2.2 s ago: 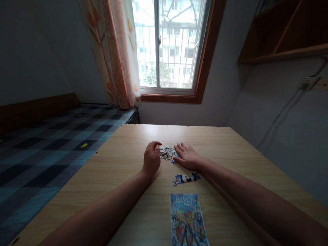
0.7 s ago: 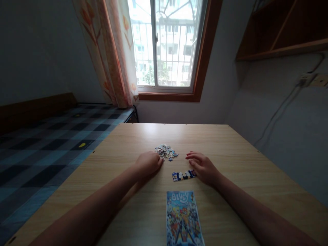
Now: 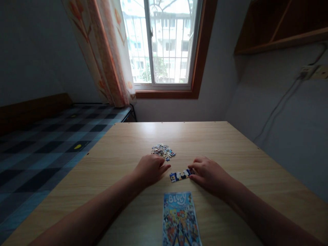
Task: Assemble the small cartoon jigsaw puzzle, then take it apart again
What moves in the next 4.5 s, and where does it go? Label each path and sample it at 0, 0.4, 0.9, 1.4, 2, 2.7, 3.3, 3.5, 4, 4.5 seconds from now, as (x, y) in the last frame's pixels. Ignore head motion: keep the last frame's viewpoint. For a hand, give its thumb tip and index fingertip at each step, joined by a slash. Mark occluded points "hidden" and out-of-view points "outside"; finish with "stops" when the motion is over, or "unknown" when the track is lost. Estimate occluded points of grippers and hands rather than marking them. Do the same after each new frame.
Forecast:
left hand: (169, 166)/(160, 171) (175, 176)/(173, 174) (172, 175)/(174, 173) (175, 176)/(178, 173) (172, 175)/(176, 173) (173, 170)/(176, 170) (172, 169)/(177, 169) (173, 170)/(178, 166) (178, 165)/(179, 164) (179, 165)/(178, 162)
right hand: (191, 176)/(188, 172) (191, 176)/(191, 173) (190, 176)/(187, 172) (191, 175)/(190, 175) (189, 174)/(183, 173) (189, 174)/(184, 176) (190, 164)/(186, 160) (193, 160)/(189, 156) (179, 170)/(179, 169) (181, 169)/(180, 170)

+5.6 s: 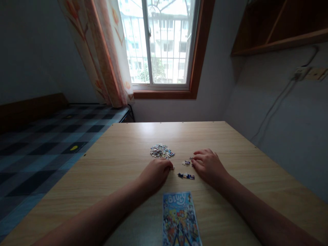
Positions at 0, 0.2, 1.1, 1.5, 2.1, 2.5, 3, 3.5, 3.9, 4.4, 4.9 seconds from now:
left hand: (167, 169)/(173, 171) (168, 169)/(175, 172) (170, 171)/(169, 172) (167, 163)/(169, 164) (178, 176)/(183, 166) (172, 169)/(174, 154) (167, 161)/(163, 146) (154, 146)/(154, 141) (164, 157)/(158, 143) (163, 167)/(160, 146) (162, 160)/(163, 147)
right hand: (193, 160)/(192, 164) (195, 159)/(193, 161) (197, 168)/(192, 163) (195, 162)/(191, 153) (187, 165)/(185, 163) (191, 164)/(187, 154) (185, 166)/(185, 152) (166, 163)/(168, 146) (174, 159)/(175, 145) (175, 160)/(176, 148) (167, 154)/(167, 146)

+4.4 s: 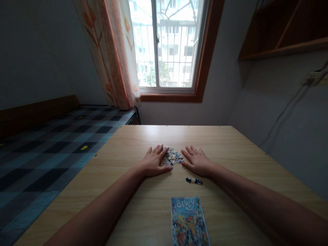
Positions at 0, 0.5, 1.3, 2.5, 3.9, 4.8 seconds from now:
left hand: (171, 170)/(168, 148) (170, 163)/(170, 149) (180, 176)/(184, 163) (187, 181)/(193, 175) unknown
right hand: (183, 163)/(183, 151) (175, 157)/(174, 149) (199, 182)/(195, 180) (201, 179)/(199, 181) (181, 170)/(183, 155) (178, 156)/(177, 148)

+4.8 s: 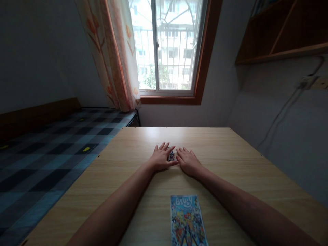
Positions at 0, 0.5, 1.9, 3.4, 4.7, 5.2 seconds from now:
left hand: (178, 162)/(175, 146) (176, 160)/(176, 154) (175, 166)/(175, 150) (171, 156)/(174, 156) (174, 160)/(175, 159) (170, 158)/(172, 156)
right hand: (177, 157)/(176, 149) (183, 153)/(179, 147) (184, 154)/(179, 152) (179, 158)/(174, 156) (182, 155)/(177, 154) (183, 155)/(178, 155)

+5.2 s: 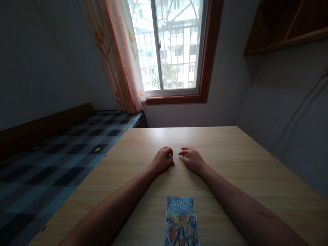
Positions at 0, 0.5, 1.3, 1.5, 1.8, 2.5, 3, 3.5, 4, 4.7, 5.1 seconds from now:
pile of loose jigsaw pieces: (170, 159) (170, 160) (171, 162) (170, 161) (165, 162) (152, 162) (136, 154) (127, 150) (131, 148) stops
Bluey cartoon picture card: (182, 222) (182, 222) (182, 222) (182, 222) (182, 222) (182, 222) (182, 222) (182, 222) (182, 222) (179, 225) (118, 187)
left hand: (170, 158)/(172, 157) (173, 159)/(175, 154) (172, 163)/(174, 160) (170, 159)/(173, 158) (143, 140)/(148, 140) (114, 142)/(119, 144) unknown
right hand: (183, 156)/(178, 155) (183, 156)/(178, 153) (179, 160)/(175, 159) (178, 164)/(174, 162) (170, 175)/(170, 153) (147, 173)/(149, 152) (131, 162)/(133, 148) (123, 158)/(124, 142) (190, 151)/(191, 139) (210, 155)/(210, 148) (209, 155)/(210, 149)

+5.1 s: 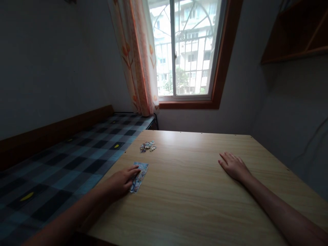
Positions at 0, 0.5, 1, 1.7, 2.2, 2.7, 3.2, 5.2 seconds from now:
Bluey cartoon picture card: (137, 177) (129, 176) stops
left hand: (133, 182)/(143, 172) (139, 157)/(140, 152) (143, 145)/(142, 142) (149, 151)/(146, 142) (150, 151)/(147, 142) (149, 153)/(147, 142) (149, 152)/(147, 142) (144, 135)/(142, 138)
right hand: (219, 160)/(220, 154) (162, 160)/(166, 148) (152, 149)/(156, 141) (152, 143)/(152, 142) (152, 150)/(154, 144) (155, 150)/(154, 150) (155, 150)/(153, 149) (206, 155)/(207, 149)

